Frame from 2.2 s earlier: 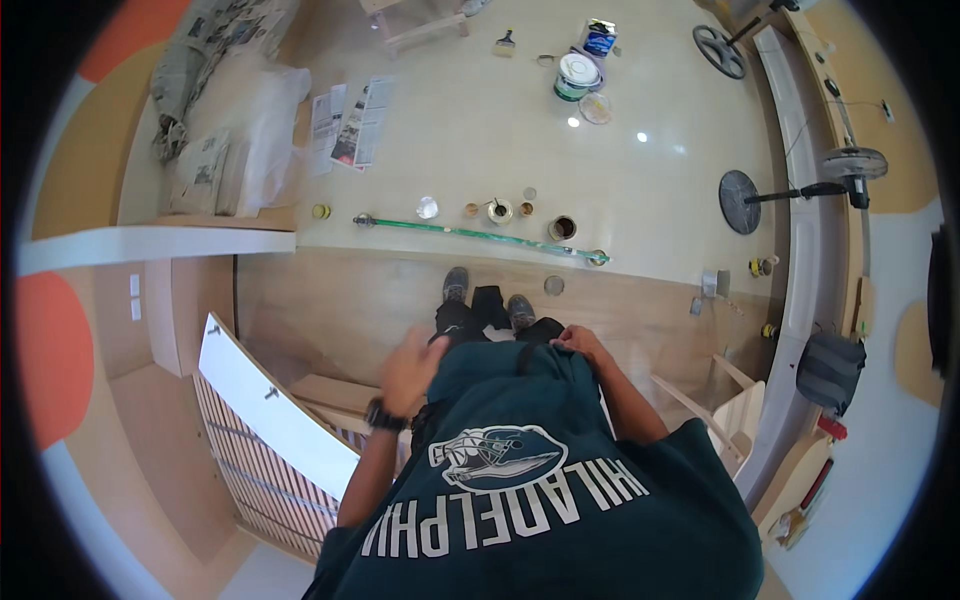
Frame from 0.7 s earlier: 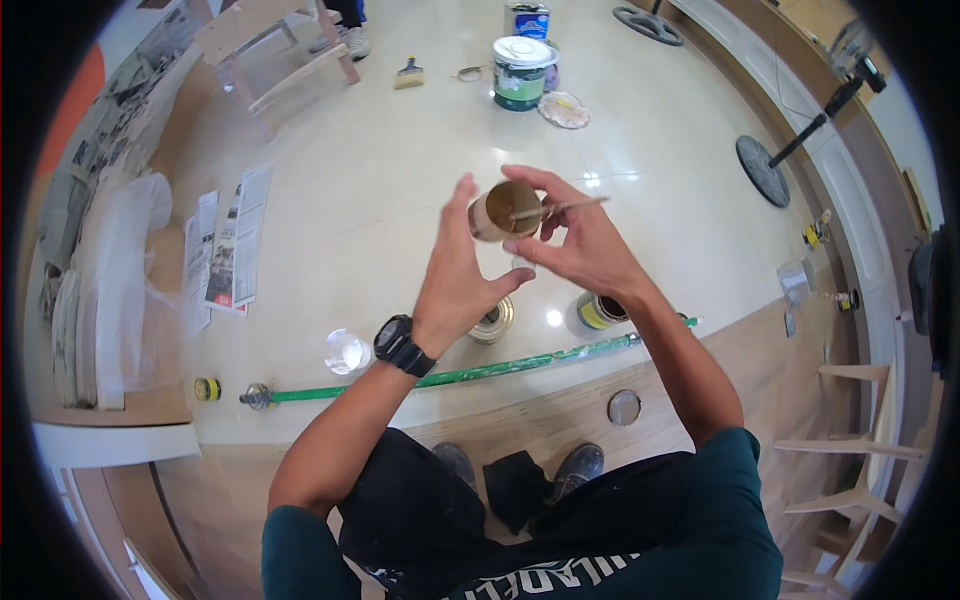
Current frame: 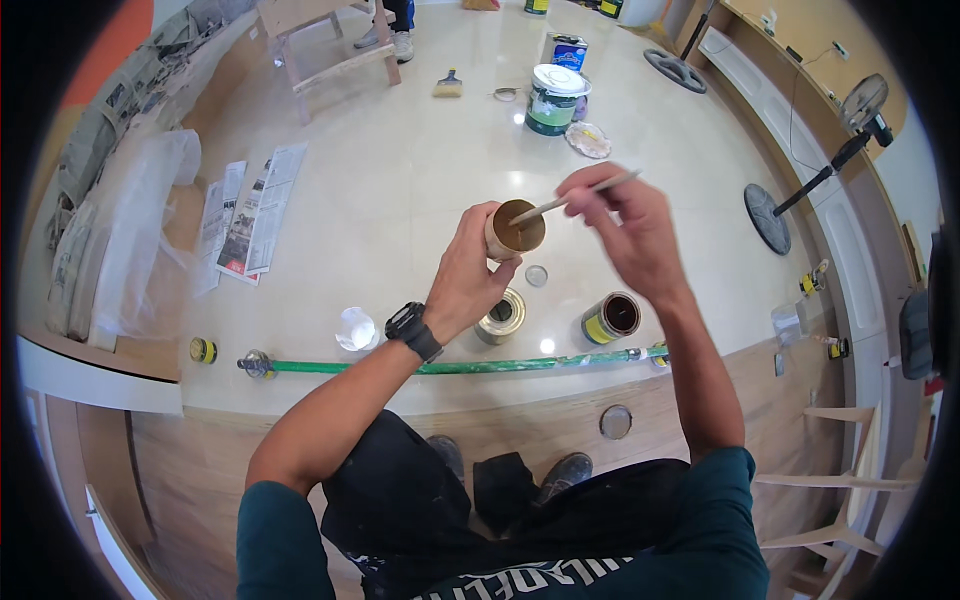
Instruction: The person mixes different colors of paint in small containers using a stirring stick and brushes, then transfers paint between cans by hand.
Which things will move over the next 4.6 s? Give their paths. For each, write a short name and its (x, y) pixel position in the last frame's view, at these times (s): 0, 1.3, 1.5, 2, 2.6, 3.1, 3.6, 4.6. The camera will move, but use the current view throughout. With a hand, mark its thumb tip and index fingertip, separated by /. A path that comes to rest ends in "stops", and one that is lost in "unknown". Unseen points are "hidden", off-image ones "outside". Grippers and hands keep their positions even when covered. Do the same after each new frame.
small cup of brown paint: (514, 229) (539, 240) (543, 243) (550, 245) (556, 245) (558, 247) (552, 244) (544, 244)
pale wooden stirring stick: (573, 196) (617, 189) (623, 189) (622, 195) (631, 201) (606, 207) (604, 208) (617, 199)
left hand: (515, 258)/(504, 209) (534, 269)/(528, 221) (537, 273)/(531, 225) (541, 273)/(536, 226) (545, 272)/(540, 225) (546, 271)/(542, 224) (541, 266)/(535, 222) (533, 269)/(525, 225)
right hand: (571, 199)/(567, 192) (629, 160)/(633, 167) (636, 160)/(640, 169) (639, 174)/(636, 171) (651, 185)/(654, 175) (632, 187)/(634, 178) (628, 186)/(631, 178) (634, 172)/(640, 179)

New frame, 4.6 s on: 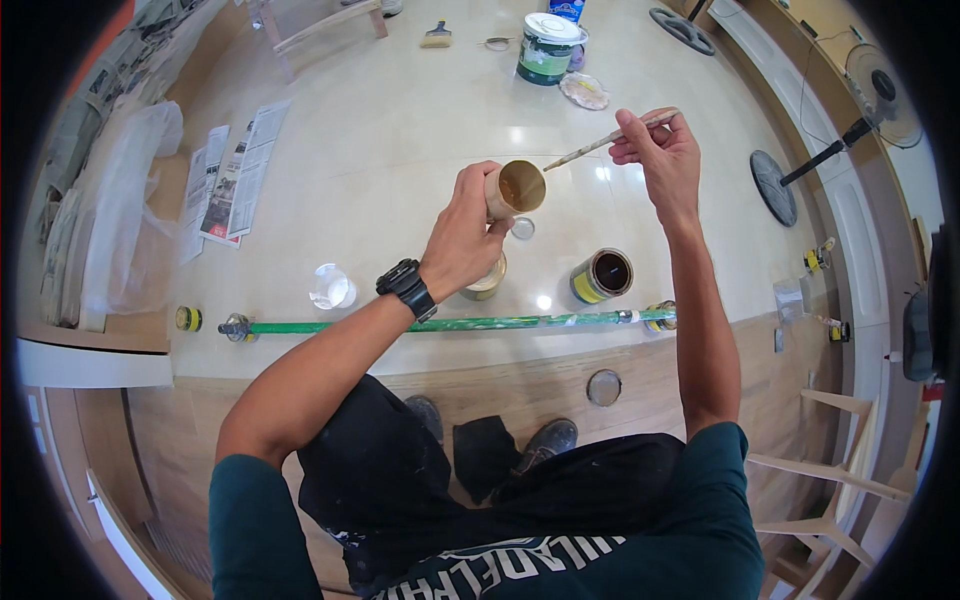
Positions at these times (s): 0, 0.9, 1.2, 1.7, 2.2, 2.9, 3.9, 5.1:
small cup of brown paint: (516, 189) (419, 211) (425, 222) stops
left hand: (510, 218)/(500, 170) (431, 225)/(416, 210) (420, 243)/(402, 220) (405, 188)/(394, 164) (611, 476)/(630, 414) (635, 532)/(633, 493) (632, 532)/(634, 494) (602, 531)/(628, 488)
right hand: (625, 113)/(634, 122) (475, 263)/(471, 246) (480, 263)/(480, 256) (479, 277)/(476, 270) (488, 272)/(484, 269) (499, 268)/(489, 266) (495, 274)/(487, 266) (459, 283)/(459, 275)

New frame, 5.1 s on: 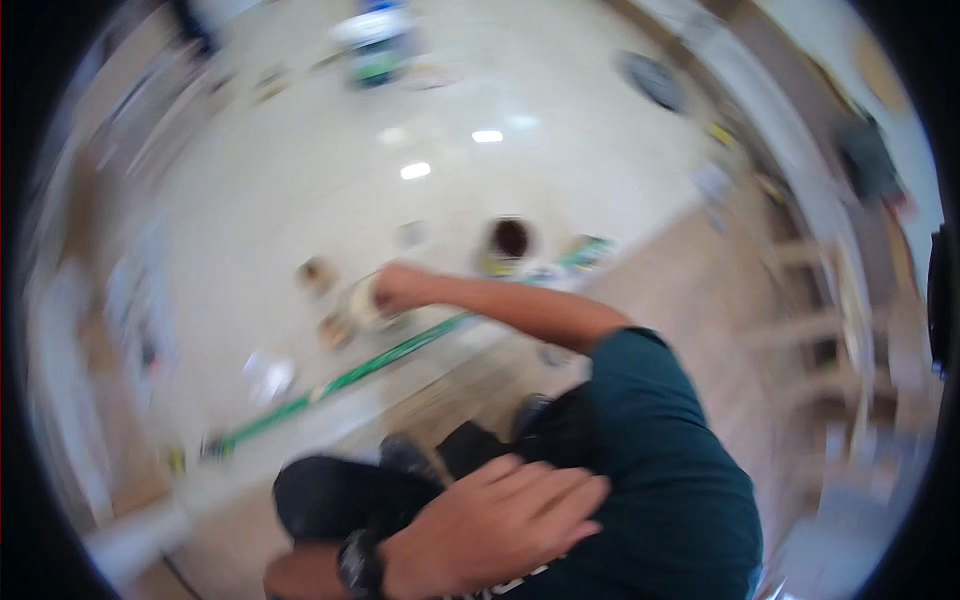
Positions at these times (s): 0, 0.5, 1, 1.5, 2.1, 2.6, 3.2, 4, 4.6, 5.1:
left hand: (584, 531)/(591, 484) (582, 542)/(610, 502) (582, 534)/(611, 496) (586, 537)/(613, 499) (584, 538)/(610, 499) (580, 540)/(598, 496) (592, 541)/(607, 501) (588, 552)/(604, 517) (343, 427)/(351, 429) (372, 457)/(357, 429)
right hand: (370, 319)/(367, 312) (377, 317)/(366, 313) (374, 312)/(371, 308) (375, 312)/(369, 308) (375, 301)/(372, 297) (376, 303)/(375, 302) (385, 305)/(382, 305) (387, 303)/(382, 301) stops

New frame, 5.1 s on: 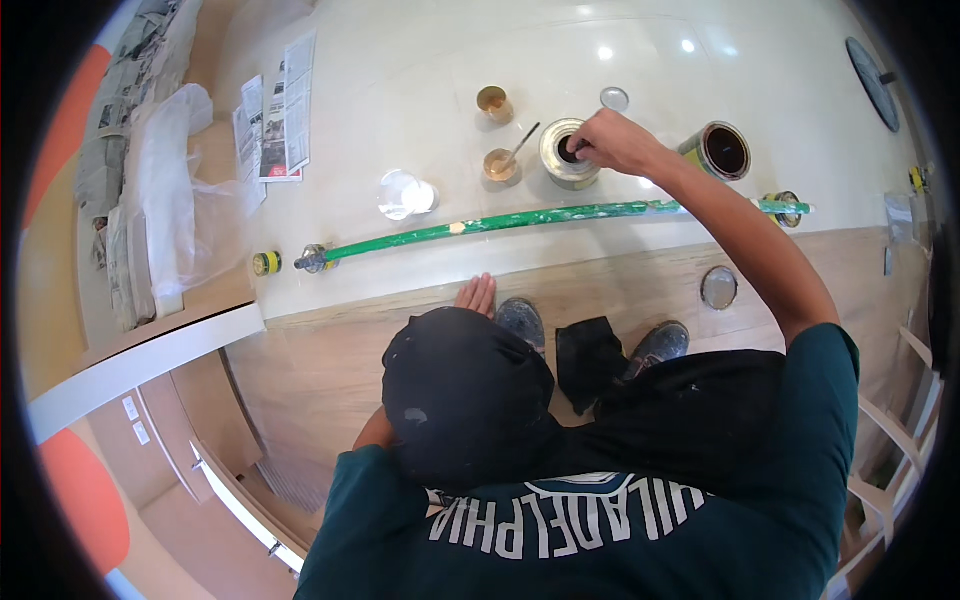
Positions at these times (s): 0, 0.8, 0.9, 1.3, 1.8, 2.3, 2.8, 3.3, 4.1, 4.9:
left hand: (495, 310)/(493, 276) (499, 305)/(496, 266) (476, 295)/(463, 261) (418, 268)/(432, 256) (629, 534)/(693, 471) (644, 415)/(669, 333) (652, 422)/(675, 337) (646, 419)/(679, 338) (639, 403)/(646, 322) (646, 444)/(672, 374)
right hand: (588, 156)/(577, 150) (594, 154)/(585, 146) (587, 155)/(579, 146) (586, 155)/(585, 154) (566, 151)/(561, 147) (566, 149)/(562, 147) (568, 154)/(564, 151) (563, 151)/(561, 149) (562, 145)/(565, 144) (577, 155)/(576, 151)

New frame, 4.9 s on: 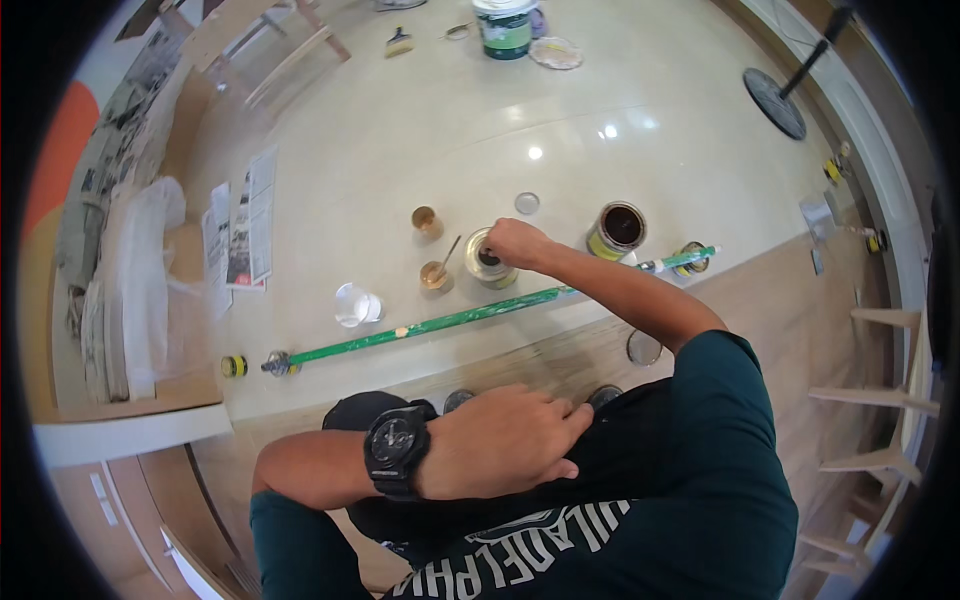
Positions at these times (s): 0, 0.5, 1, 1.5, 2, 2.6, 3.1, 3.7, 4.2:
left hand: (566, 473)/(576, 413) (589, 464)/(591, 448) (617, 482)/(604, 473) (615, 505)/(605, 496) (619, 499)/(609, 483) (612, 497)/(603, 487) (611, 499)/(594, 494) (613, 493)/(603, 483) (599, 510)/(602, 489)

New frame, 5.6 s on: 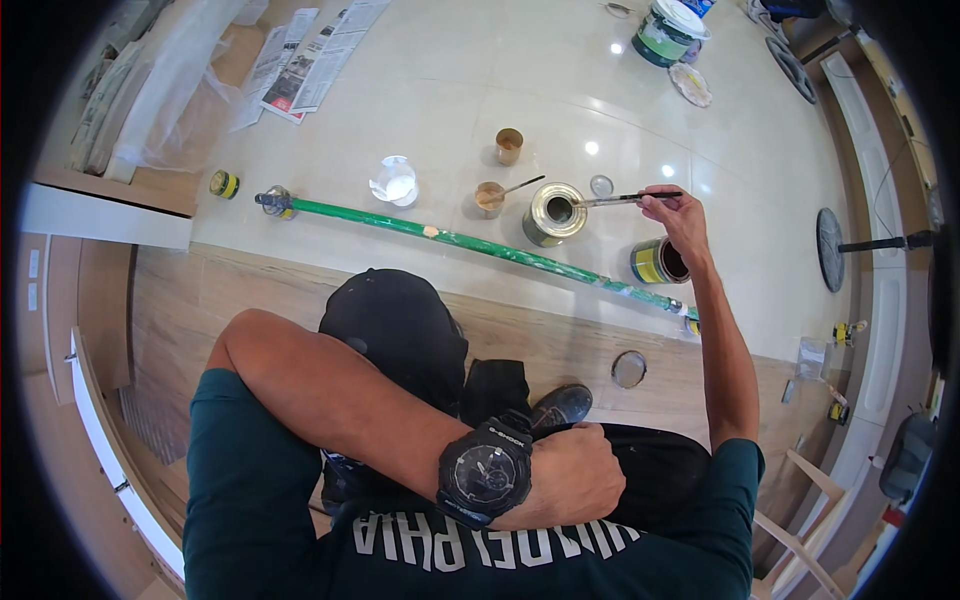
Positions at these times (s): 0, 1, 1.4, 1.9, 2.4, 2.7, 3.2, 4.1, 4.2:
thin black-handled paintbrush: (638, 196) (611, 189) (596, 177) (574, 132) (568, 167) (566, 172) (566, 168) (570, 156) (569, 151)
left hand: (572, 493)/(579, 471) (587, 206)/(596, 187) (590, 191)/(588, 188) (587, 167)/(583, 162) (573, 187)/(571, 183) (568, 190)/(567, 186) (570, 187)/(568, 182) (577, 170)/(564, 164) (577, 167)/(563, 161)
right hand: (645, 198)/(644, 192) (622, 205)/(616, 193) (629, 195)/(629, 182) (646, 175)/(638, 173) (610, 202)/(611, 201) (622, 200)/(623, 197) stops

